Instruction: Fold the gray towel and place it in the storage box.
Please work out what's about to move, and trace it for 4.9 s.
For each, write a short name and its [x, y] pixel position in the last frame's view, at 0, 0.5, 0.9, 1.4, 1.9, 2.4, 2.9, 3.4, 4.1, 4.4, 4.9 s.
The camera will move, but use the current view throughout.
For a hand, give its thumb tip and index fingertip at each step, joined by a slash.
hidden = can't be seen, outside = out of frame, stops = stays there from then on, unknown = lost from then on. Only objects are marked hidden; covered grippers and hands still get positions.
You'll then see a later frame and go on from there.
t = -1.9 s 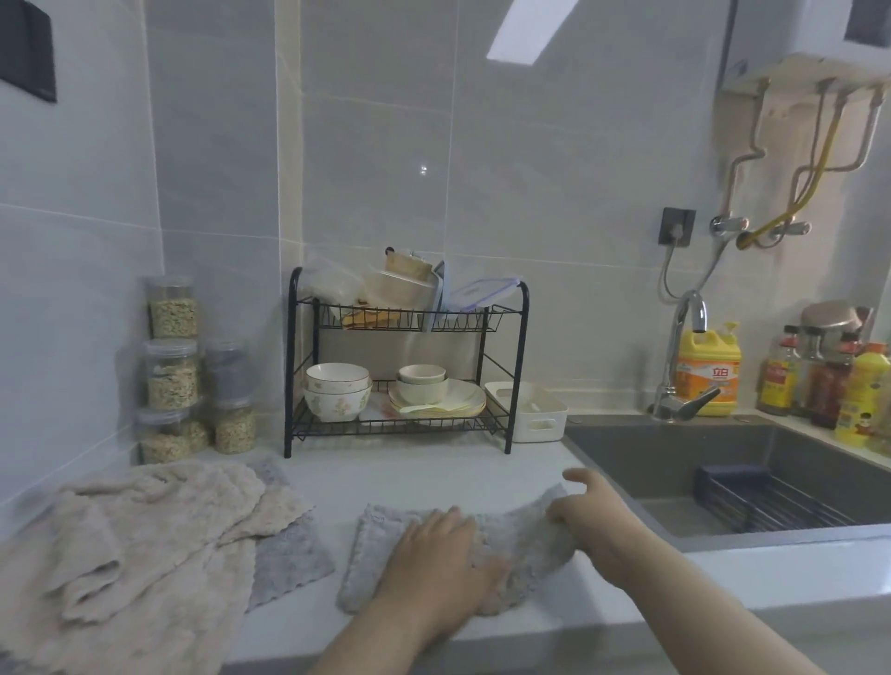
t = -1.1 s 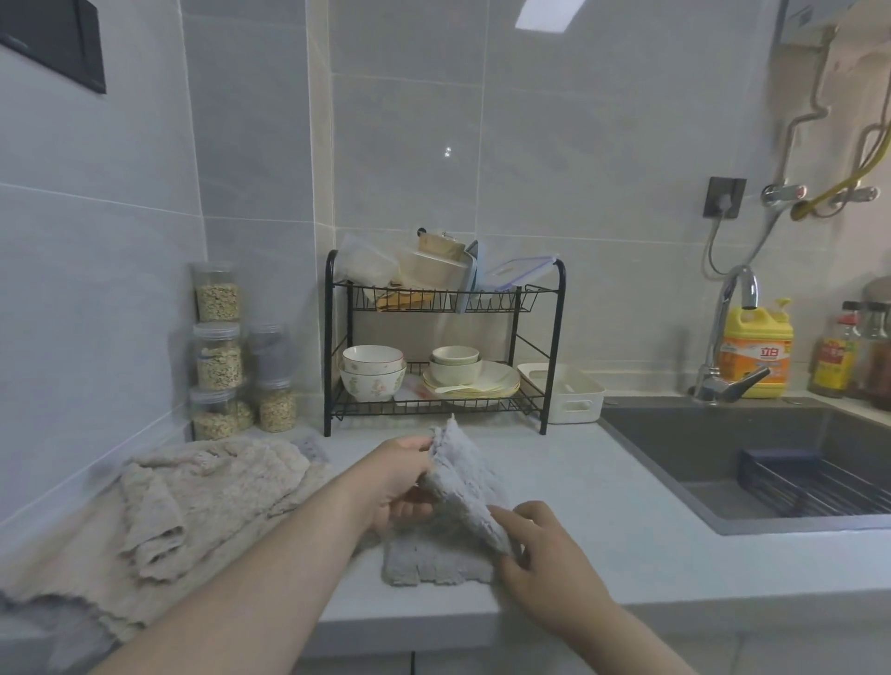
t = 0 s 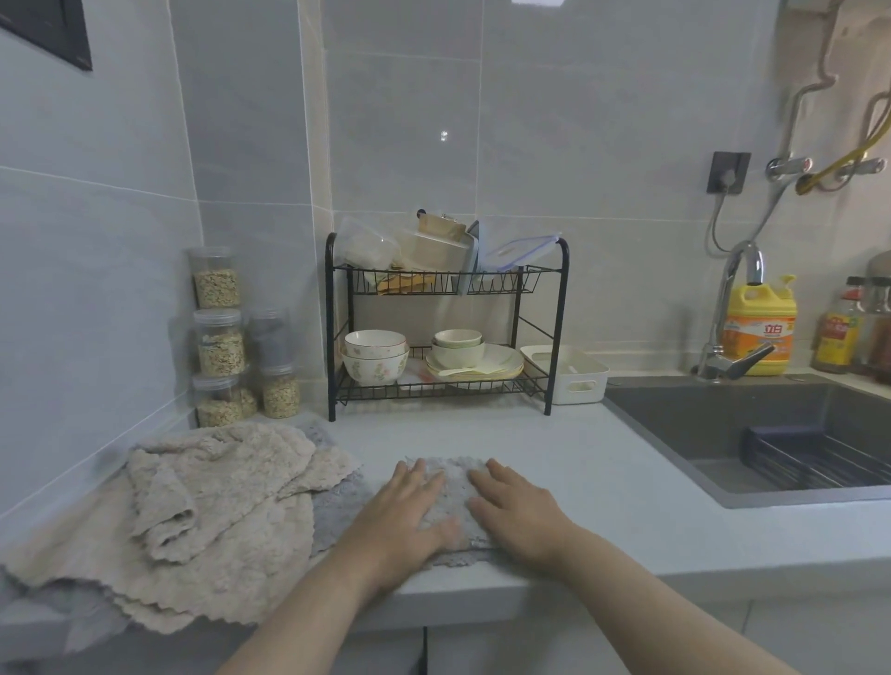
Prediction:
gray towel: [455, 504] [462, 511] [463, 518] [468, 473] [472, 477] [474, 468] [475, 495] [476, 476] [474, 479] [478, 453] [618, 264]
left hand: [457, 512]/[444, 461] [440, 516]/[434, 468] [457, 489]/[401, 423] [450, 471]/[448, 457] [459, 483]/[458, 462] [437, 491]/[447, 457] [446, 456]/[437, 473] [444, 488]/[435, 472] [444, 489]/[436, 462] [444, 464]/[441, 441] [584, 261]/[580, 254]
right hand: [472, 489]/[469, 467] [482, 480]/[488, 503] [495, 504]/[481, 480] [496, 489]/[493, 479] [505, 483]/[494, 470] [513, 491]/[496, 450] [513, 445]/[496, 474] [519, 483]/[525, 455] [515, 484]/[515, 464] [519, 461]/[513, 445] [675, 262]/[671, 264]

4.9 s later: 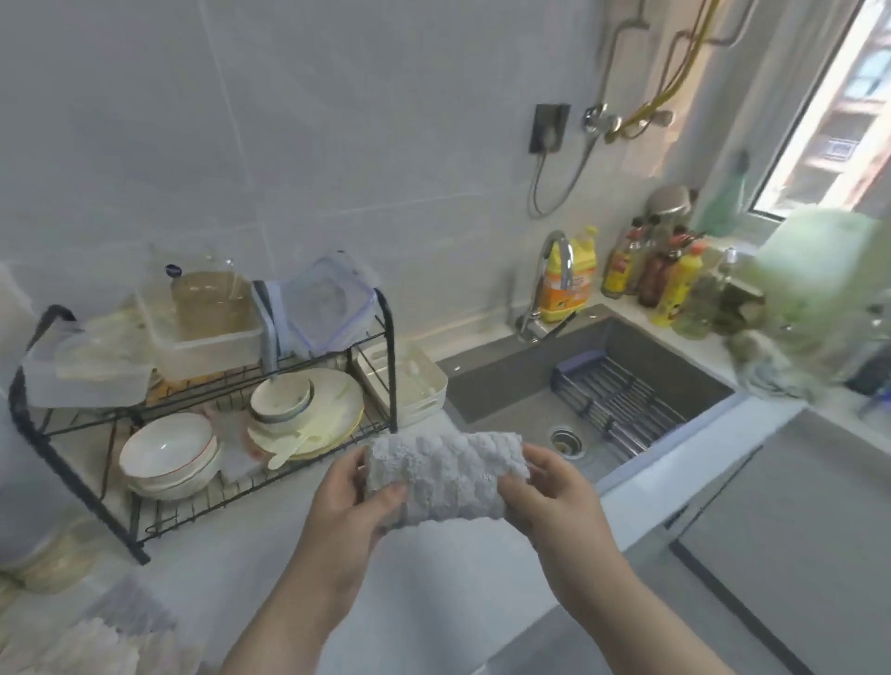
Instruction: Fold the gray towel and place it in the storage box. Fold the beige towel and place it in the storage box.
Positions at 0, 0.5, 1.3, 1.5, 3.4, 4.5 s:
gray towel: [445, 477] outside outside outside outside outside
left hand: [410, 495]/[404, 451] outside outside outside outside outside
right hand: [501, 486]/[497, 450] outside outside outside outside outside

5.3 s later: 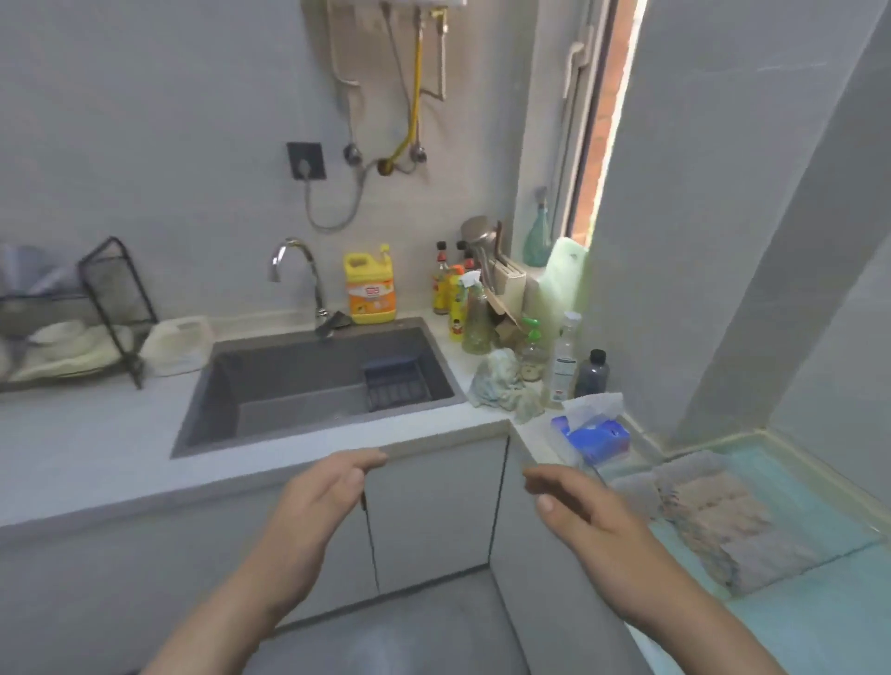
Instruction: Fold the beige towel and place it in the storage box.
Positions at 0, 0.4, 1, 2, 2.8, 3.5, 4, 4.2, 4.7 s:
left hand: [361, 474]/[392, 450] outside outside outside outside outside outside outside outside
right hand: [535, 501]/[520, 479] [103, 532]/[75, 505] outside outside outside outside outside outside outside

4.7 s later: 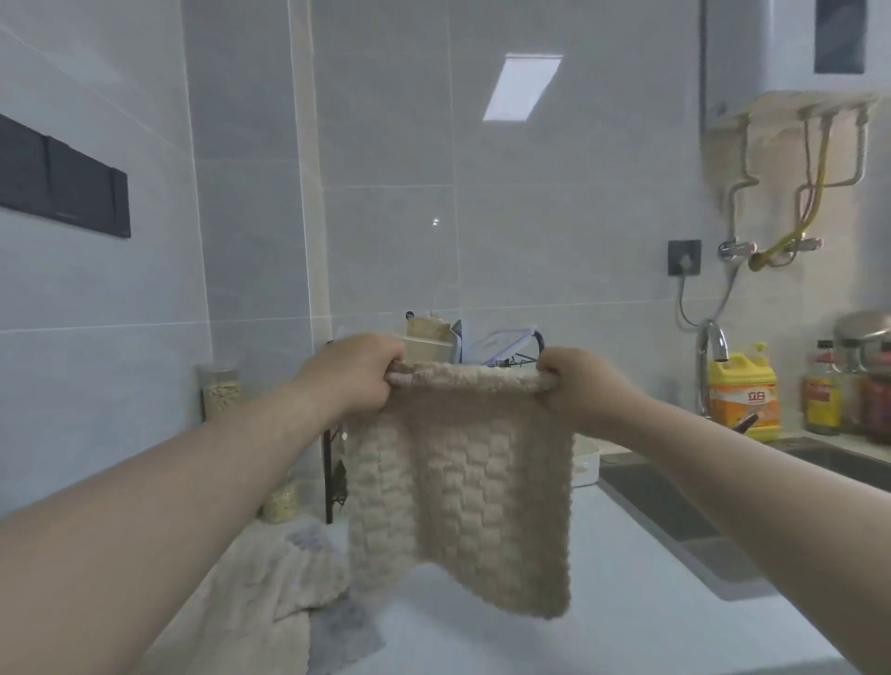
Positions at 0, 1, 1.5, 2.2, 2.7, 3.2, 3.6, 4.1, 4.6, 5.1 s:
beige towel: [462, 480] [502, 616] [494, 596] [497, 594] [496, 614] [494, 614] [492, 610] [493, 607] [523, 588] [454, 620]
left hand: [373, 375]/[386, 377] [423, 529]/[419, 546] [408, 520]/[409, 523] [398, 543]/[402, 552] [391, 637]/[394, 642] [390, 649]/[390, 660] [452, 616]/[447, 566] [473, 578]/[465, 543] [530, 607]/[501, 550] [376, 543]/[410, 555]
right hand: [552, 387]/[553, 390] [582, 547]/[577, 545] [540, 507]/[536, 509] [583, 522]/[579, 524] [609, 627]/[597, 617] [609, 634]/[616, 647] [548, 593]/[548, 584] [563, 569]/[565, 557] [570, 530]/[560, 515] [432, 553]/[438, 542]

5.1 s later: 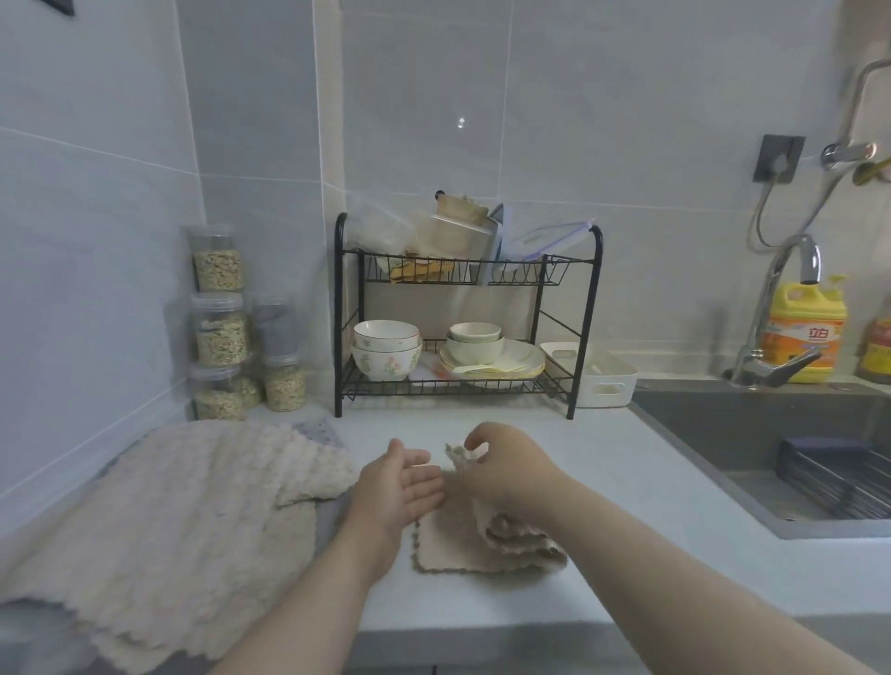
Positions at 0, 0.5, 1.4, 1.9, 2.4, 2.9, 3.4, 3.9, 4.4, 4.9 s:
beige towel: [480, 529] [475, 512] [475, 511] [476, 498] [484, 464] [491, 481] [500, 489] [502, 498] [497, 499] [497, 488]
left hand: [392, 439]/[429, 456] [424, 456]/[428, 457] [432, 495]/[426, 435] [443, 458]/[450, 460] [458, 469]/[462, 459] [451, 486]/[447, 454] [451, 497]/[467, 457] [456, 500]/[458, 469] [484, 486]/[449, 477] [468, 496]/[456, 464]
right hand: [456, 457]/[463, 446] [513, 487]/[496, 483] [502, 516]/[506, 450] [519, 469]/[529, 457] [532, 487]/[522, 477] [530, 491]/[518, 476] [538, 495]/[522, 465] [549, 500]/[540, 481] [534, 479]/[532, 481] [537, 499]/[535, 464]

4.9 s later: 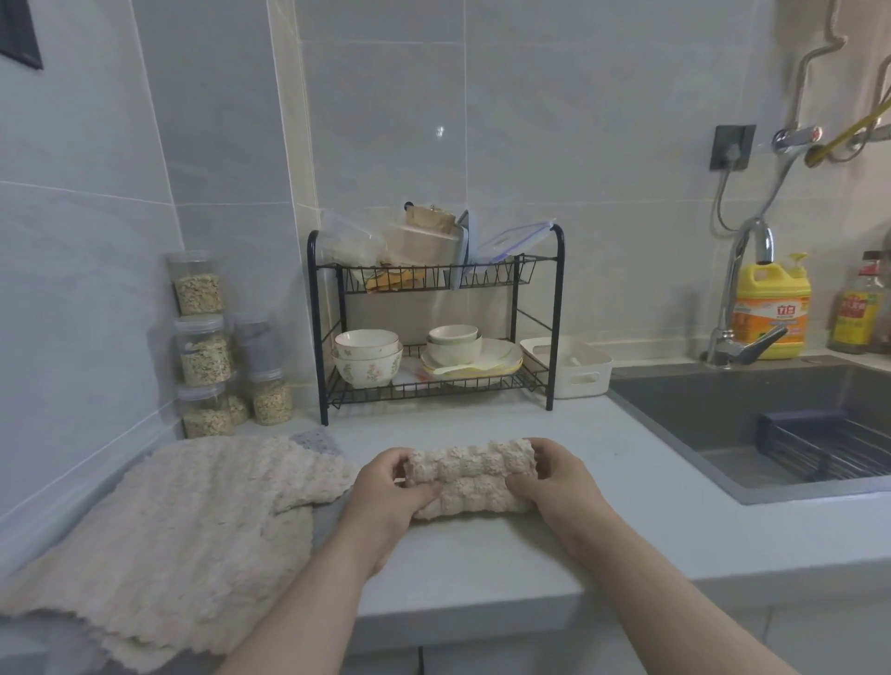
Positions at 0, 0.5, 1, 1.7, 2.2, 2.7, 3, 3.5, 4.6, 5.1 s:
beige towel: [471, 479] [472, 482] [470, 456] outside hidden hidden hidden outside outside outside
left hand: [443, 489]/[430, 459] [446, 498]/[443, 471] [451, 464]/[436, 461] outside/[855, 184] outside unknown
right hand: [510, 487]/[506, 453] [511, 485]/[503, 458] [510, 468]/[497, 443] outside unknown

